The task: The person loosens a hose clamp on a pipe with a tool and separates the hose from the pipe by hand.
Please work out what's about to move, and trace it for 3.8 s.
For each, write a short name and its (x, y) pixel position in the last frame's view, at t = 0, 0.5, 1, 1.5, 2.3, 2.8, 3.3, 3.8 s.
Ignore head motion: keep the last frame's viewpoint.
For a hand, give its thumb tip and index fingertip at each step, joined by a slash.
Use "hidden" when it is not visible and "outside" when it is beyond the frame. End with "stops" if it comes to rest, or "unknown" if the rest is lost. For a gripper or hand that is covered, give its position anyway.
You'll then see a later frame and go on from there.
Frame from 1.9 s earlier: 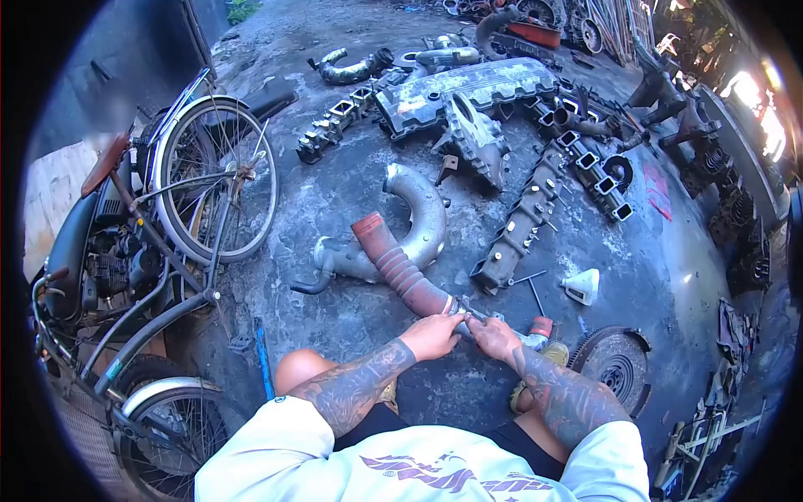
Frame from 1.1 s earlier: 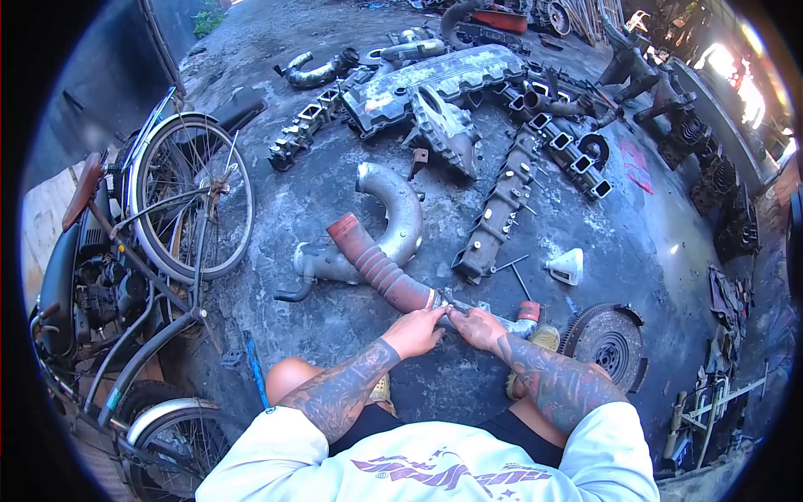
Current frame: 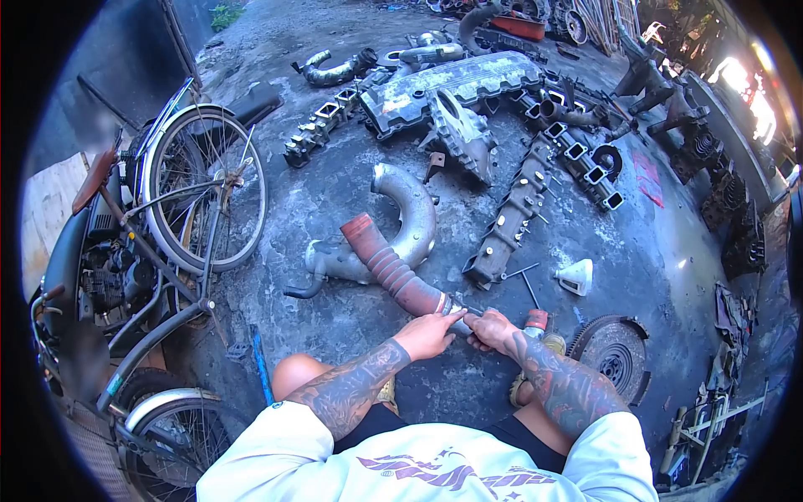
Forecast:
right hand: (463, 315)/(468, 339) (460, 318)/(467, 335) (463, 328)/(459, 325) stops

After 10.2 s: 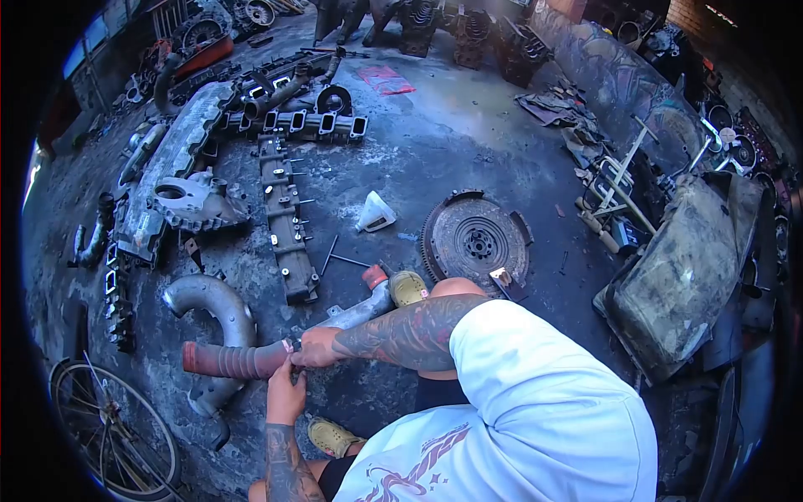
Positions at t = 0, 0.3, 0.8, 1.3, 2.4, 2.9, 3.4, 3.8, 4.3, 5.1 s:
left hand: (303, 375)/(294, 355) (304, 375)/(293, 352) (304, 376)/(292, 352) (304, 376)/(291, 351) (304, 376)/(291, 352) (304, 376)/(291, 353) (312, 381)/(294, 355) (300, 356)/(283, 330) (289, 351)/(275, 323) (308, 370)/(287, 350)
right hand: (294, 357)/(309, 362) (297, 359)/(306, 362) (301, 361)/(301, 361) (297, 362)/(303, 365) (292, 362)/(309, 362) (296, 359)/(307, 361) (285, 333)/(300, 349) (294, 359)/(316, 361) (284, 349)/(298, 356) (290, 355)/(304, 347)

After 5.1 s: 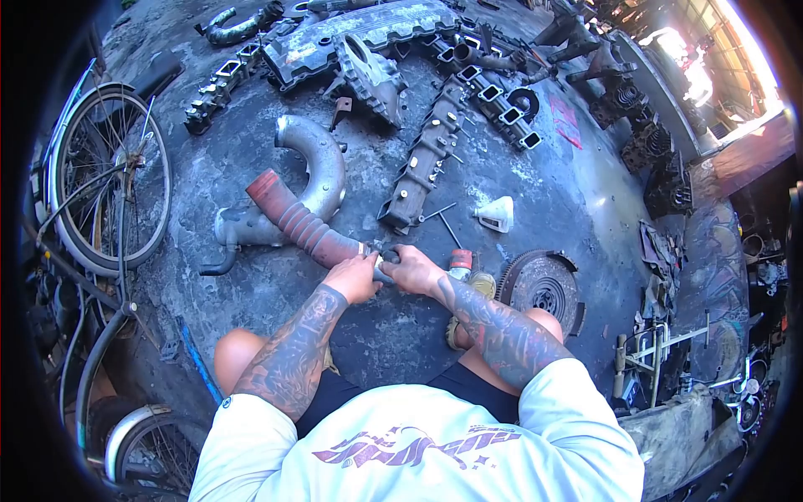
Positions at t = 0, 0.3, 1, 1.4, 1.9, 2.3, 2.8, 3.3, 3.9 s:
small dark metal hand tool: (388, 254) (387, 252) (401, 241) (422, 242) (407, 253) (401, 255) stops
left hand: (378, 287)/(371, 255) (370, 301)/(364, 271) (371, 308)/(368, 278) unknown
right hand: (379, 263)/(390, 266) (380, 260)/(390, 253) (393, 246)/(399, 234) (415, 249)/(425, 247) (404, 255)/(411, 251) (400, 262)/(403, 253) stops

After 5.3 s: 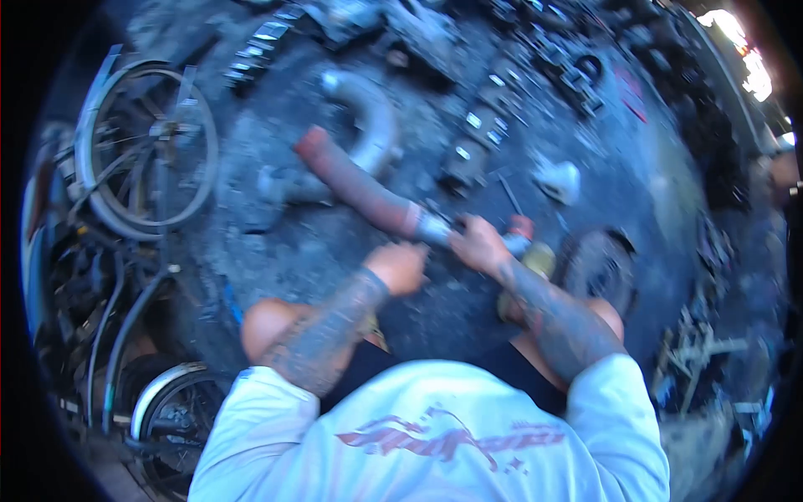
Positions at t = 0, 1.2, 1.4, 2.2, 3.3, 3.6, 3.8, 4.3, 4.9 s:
right hand: (451, 236)/(457, 232) (454, 234)/(458, 226) (457, 232)/(460, 224) (459, 231)/(461, 222) (463, 237)/(466, 226) stops

